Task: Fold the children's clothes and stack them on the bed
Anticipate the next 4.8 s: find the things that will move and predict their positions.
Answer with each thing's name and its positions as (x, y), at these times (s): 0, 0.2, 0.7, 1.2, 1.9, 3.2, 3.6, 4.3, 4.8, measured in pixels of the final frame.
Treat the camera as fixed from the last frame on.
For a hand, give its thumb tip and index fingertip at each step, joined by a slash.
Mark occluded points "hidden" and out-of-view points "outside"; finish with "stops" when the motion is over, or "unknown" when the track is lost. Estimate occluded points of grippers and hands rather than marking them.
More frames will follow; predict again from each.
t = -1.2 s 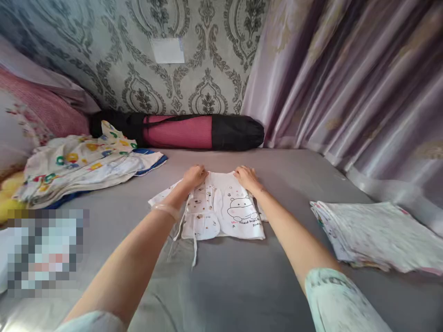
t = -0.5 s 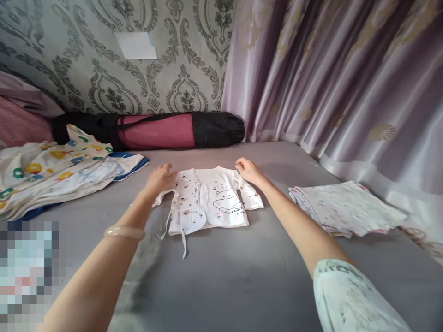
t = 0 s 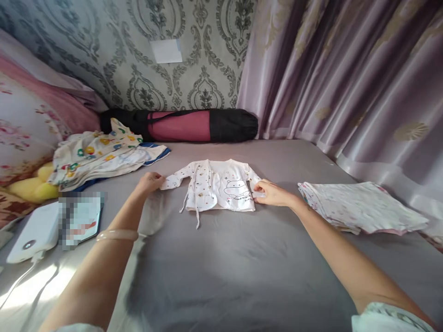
left hand: (165, 177)/(163, 182) (168, 175)/(165, 176) (235, 177)/(238, 175) (237, 177)/(237, 172) (235, 179)/(236, 171) (235, 179)/(234, 171) (226, 180)/(227, 172) (189, 168)/(192, 165) (160, 173)/(164, 170)
right hand: (256, 201)/(255, 193) (256, 195)/(255, 194) (266, 175)/(263, 176) (273, 168)/(272, 173) (281, 171)/(282, 171) (268, 174)/(273, 169) (240, 173)/(241, 166) (222, 170)/(222, 164) (197, 175)/(201, 167)

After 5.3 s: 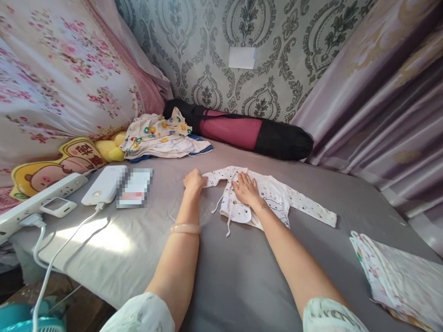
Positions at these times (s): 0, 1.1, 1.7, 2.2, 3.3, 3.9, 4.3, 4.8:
left hand: (206, 178)/(202, 177) (198, 160)/(201, 158) (208, 166)/(210, 161) (211, 171)/(204, 164) (246, 201)/(247, 203) (253, 218)/(245, 209) (249, 212)/(247, 212) (255, 212)/(257, 217)
right hand: (234, 182)/(239, 174) (229, 174)/(232, 166) (228, 175)/(229, 168) (228, 175)/(229, 167) (248, 217)/(249, 209) (261, 212)/(259, 212) (264, 204)/(261, 202) (260, 204)/(256, 202)

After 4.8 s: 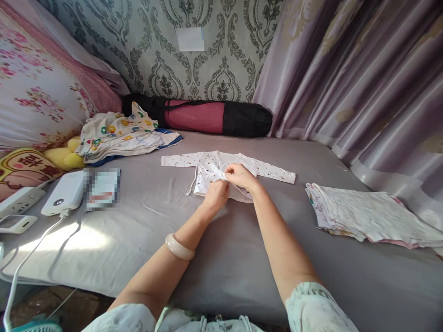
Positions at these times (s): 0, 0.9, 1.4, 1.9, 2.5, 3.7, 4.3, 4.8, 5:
left hand: (225, 185)/(229, 189) (199, 179)/(196, 179) (196, 184)/(195, 177) (194, 187)/(200, 180) (208, 187)/(209, 174) (218, 186)/(224, 187) (216, 188)/(221, 188) (224, 184)/(221, 184) (221, 189)/(227, 181)
right hand: (228, 177)/(225, 176) (228, 166)/(228, 168) (222, 164)/(224, 159) (225, 161)/(224, 158) (204, 159)/(208, 153) (230, 164)/(225, 161) (229, 162)/(226, 162) (227, 165)/(224, 160) (235, 164)/(232, 158)

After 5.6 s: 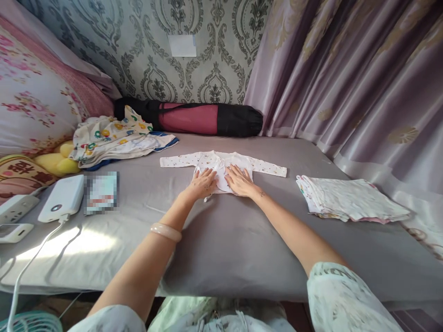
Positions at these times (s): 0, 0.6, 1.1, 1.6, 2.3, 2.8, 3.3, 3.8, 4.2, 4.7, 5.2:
left hand: (216, 181)/(217, 173) (196, 174)/(193, 174) (194, 178)/(190, 179) (204, 176)/(206, 172) (214, 187)/(216, 176) (227, 175)/(227, 170) (236, 182)/(230, 172) stops

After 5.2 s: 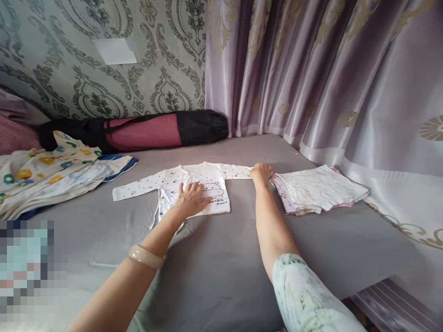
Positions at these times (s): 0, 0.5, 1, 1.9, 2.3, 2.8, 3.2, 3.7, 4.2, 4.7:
left hand: (210, 197)/(203, 188) (209, 178)/(207, 179) (223, 176)/(220, 166) (225, 178)/(221, 168) (198, 166)/(197, 163) (188, 168)/(188, 165) (192, 172)/(193, 168) (185, 173)/(187, 171) (183, 176)/(187, 172) (191, 176)/(192, 171)
right hand: (257, 170)/(256, 168) (250, 166)/(250, 163) (247, 158)/(248, 156) (226, 152)/(225, 155) (216, 156)/(215, 159) (217, 153)/(208, 158) (234, 151)/(225, 153) (209, 173)/(207, 165) stops

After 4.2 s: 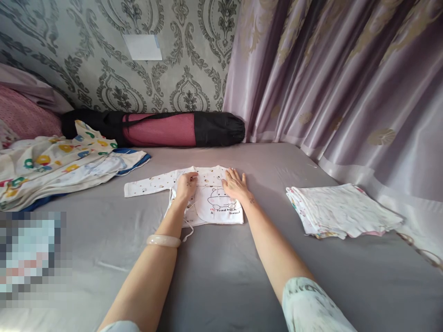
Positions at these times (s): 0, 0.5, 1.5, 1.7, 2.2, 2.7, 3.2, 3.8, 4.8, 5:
left hand: (195, 179)/(199, 175) (203, 180)/(204, 174) (184, 185)/(188, 179) (184, 185)/(186, 178) (181, 182)/(184, 174) (175, 180)/(177, 173) (164, 179)/(168, 173) (135, 185)/(128, 185) (129, 171)/(128, 172) (134, 166)/(135, 164)
right hand: (223, 179)/(225, 171) (220, 178)/(223, 169) (207, 174)/(220, 168) (208, 175)/(220, 168) (197, 175)/(204, 167) (195, 177)/(204, 169) (185, 179)/(190, 170) (185, 178)/(189, 171) (168, 186)/(173, 172) (164, 187)/(173, 171)

